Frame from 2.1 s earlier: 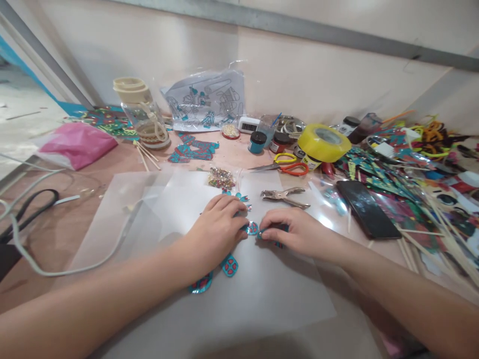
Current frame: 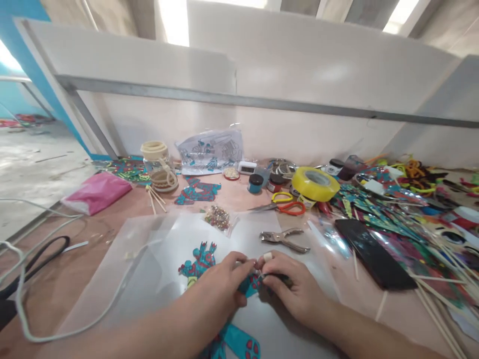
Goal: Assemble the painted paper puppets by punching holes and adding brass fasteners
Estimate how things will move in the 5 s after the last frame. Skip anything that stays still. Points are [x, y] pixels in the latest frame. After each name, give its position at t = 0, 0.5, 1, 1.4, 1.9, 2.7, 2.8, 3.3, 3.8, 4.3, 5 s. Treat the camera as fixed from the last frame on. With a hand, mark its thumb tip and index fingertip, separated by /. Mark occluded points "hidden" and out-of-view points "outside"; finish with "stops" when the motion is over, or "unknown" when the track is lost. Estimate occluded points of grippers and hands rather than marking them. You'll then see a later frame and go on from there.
teal and red jointed paper puppet: [223, 304] [217, 307] [212, 308] [212, 306] [212, 303] [211, 307] [211, 308] [210, 315] [211, 314] [212, 316] [212, 320]
left hand: [234, 296]/[259, 270] [237, 279]/[257, 257] [247, 274]/[249, 275] [247, 275]/[250, 274] [247, 274]/[250, 275] [246, 278]/[250, 277] [247, 279]/[250, 277] [247, 291]/[254, 293] [247, 297]/[257, 298] [253, 294]/[255, 294] [253, 297]/[253, 301]
right hand: [265, 276]/[263, 285] [259, 274]/[261, 287] [262, 278]/[261, 288] [260, 276]/[262, 286] [262, 270]/[263, 278] [260, 273]/[259, 272] [259, 276]/[261, 278] [268, 286]/[261, 285] [271, 291]/[264, 294] [273, 290]/[265, 299] [267, 294]/[262, 298]

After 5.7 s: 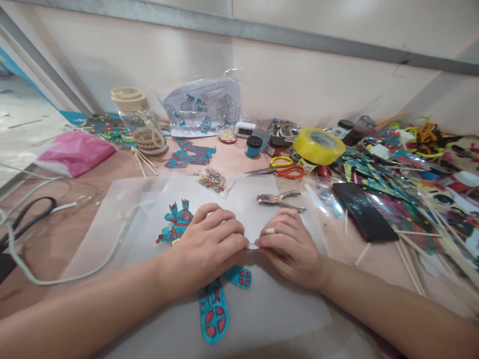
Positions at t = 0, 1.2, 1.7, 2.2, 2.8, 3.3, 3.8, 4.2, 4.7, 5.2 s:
teal and red jointed paper puppet: [208, 265] [206, 266] [209, 257] [207, 259] [207, 259] [207, 259] [215, 263] [224, 256] [218, 251] [217, 252]
left hand: [246, 243]/[247, 247] [182, 160]/[179, 149] [226, 226]/[225, 232] [199, 181]/[202, 179] [206, 188]/[212, 186] [200, 179]/[206, 177] [215, 275]/[219, 258] [238, 276]/[241, 274] [161, 153]/[169, 153] [186, 148]/[183, 140]
right hand: [262, 243]/[259, 247] [258, 240]/[256, 244] [256, 227]/[250, 230] [300, 223]/[286, 214] [251, 213]/[249, 218] [232, 209]/[224, 200] [247, 243]/[243, 237] [253, 235]/[248, 234] [253, 243]/[256, 231] [252, 241]/[254, 232]

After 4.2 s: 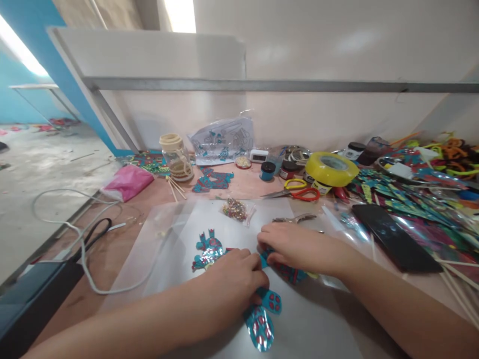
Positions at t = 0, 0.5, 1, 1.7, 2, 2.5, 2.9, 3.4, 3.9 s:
teal and red painted sleeve piece: [216, 179] [216, 179] [216, 179] hidden hidden hidden [259, 226] [247, 209] [240, 232]
left hand: [262, 297]/[264, 296] [197, 183]/[201, 183] [210, 175]/[207, 168] [200, 176]/[199, 169] [212, 179]/[208, 173] [228, 186]/[233, 183] [241, 237]/[251, 228] [248, 228]/[246, 223] [244, 227]/[240, 236]
right hand: [273, 257]/[269, 255] [274, 264]/[276, 252] [273, 262]/[274, 253] [271, 259]/[274, 252] [270, 261]/[273, 253] [269, 196]/[260, 211] [262, 209]/[259, 205] [271, 205]/[268, 199] [254, 227]/[251, 221]

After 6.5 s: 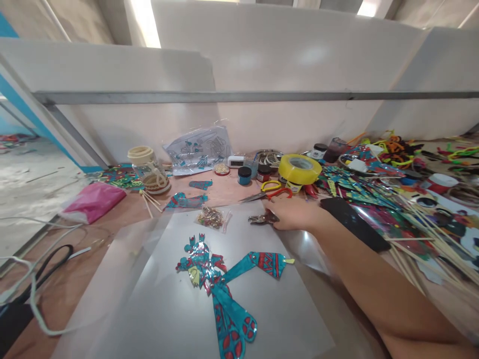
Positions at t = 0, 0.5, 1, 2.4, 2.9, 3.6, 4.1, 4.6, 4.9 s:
teal and red painted sleeve piece: hidden [217, 273] [199, 228] [191, 233] [191, 233] [197, 241] stops
metal hole punch pliers: hidden [269, 212] [258, 195] [229, 219] [229, 221] [232, 227] stops

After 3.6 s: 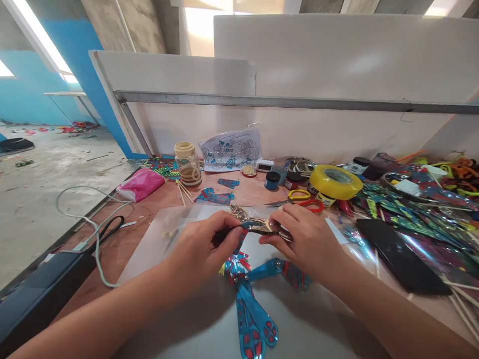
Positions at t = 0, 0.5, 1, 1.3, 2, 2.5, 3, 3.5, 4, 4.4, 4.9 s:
teal and red painted sleeve piece: [237, 234] [237, 237] [238, 237] [238, 236] [231, 245] [232, 244] [225, 227] stops
metal hole punch pliers: [266, 228] [267, 229] [268, 231] [268, 231] [257, 233] [256, 235] [287, 216] [303, 226] stops
left hand: [239, 232]/[239, 233] [240, 234]/[242, 235] [240, 234]/[242, 236] [240, 235]/[242, 236] [239, 237]/[241, 236] [237, 233]/[231, 247] [231, 216]/[228, 224] [234, 213]/[226, 222] stops
right hand: [258, 241]/[274, 230] [259, 243]/[276, 233] [260, 246]/[277, 234] [259, 244]/[277, 235] [269, 232]/[267, 235] [264, 239]/[261, 239] [287, 218]/[292, 215] [255, 220]/[250, 218] [250, 220]/[248, 224] [254, 222]/[250, 217] [254, 222]/[251, 222]

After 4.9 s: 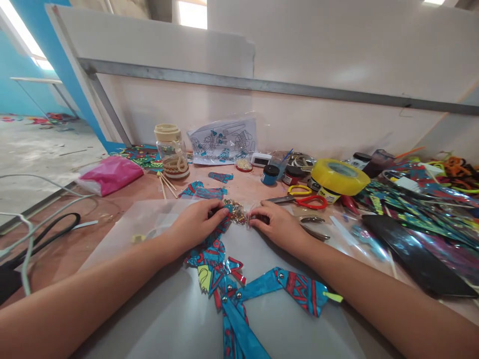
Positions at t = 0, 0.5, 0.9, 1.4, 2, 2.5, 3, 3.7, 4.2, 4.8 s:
small clear bag of brass fasteners: [237, 213] [237, 214] [239, 213] [240, 238] [248, 239] [246, 225] stops
right hand: [252, 220]/[247, 221] [251, 218]/[243, 213] [250, 218]/[246, 219] [248, 220]/[242, 213] [248, 222]/[245, 219] [254, 215]/[246, 214] [249, 221]/[245, 218] [243, 230]/[237, 220] [249, 219]/[246, 224] [251, 222]/[247, 221]

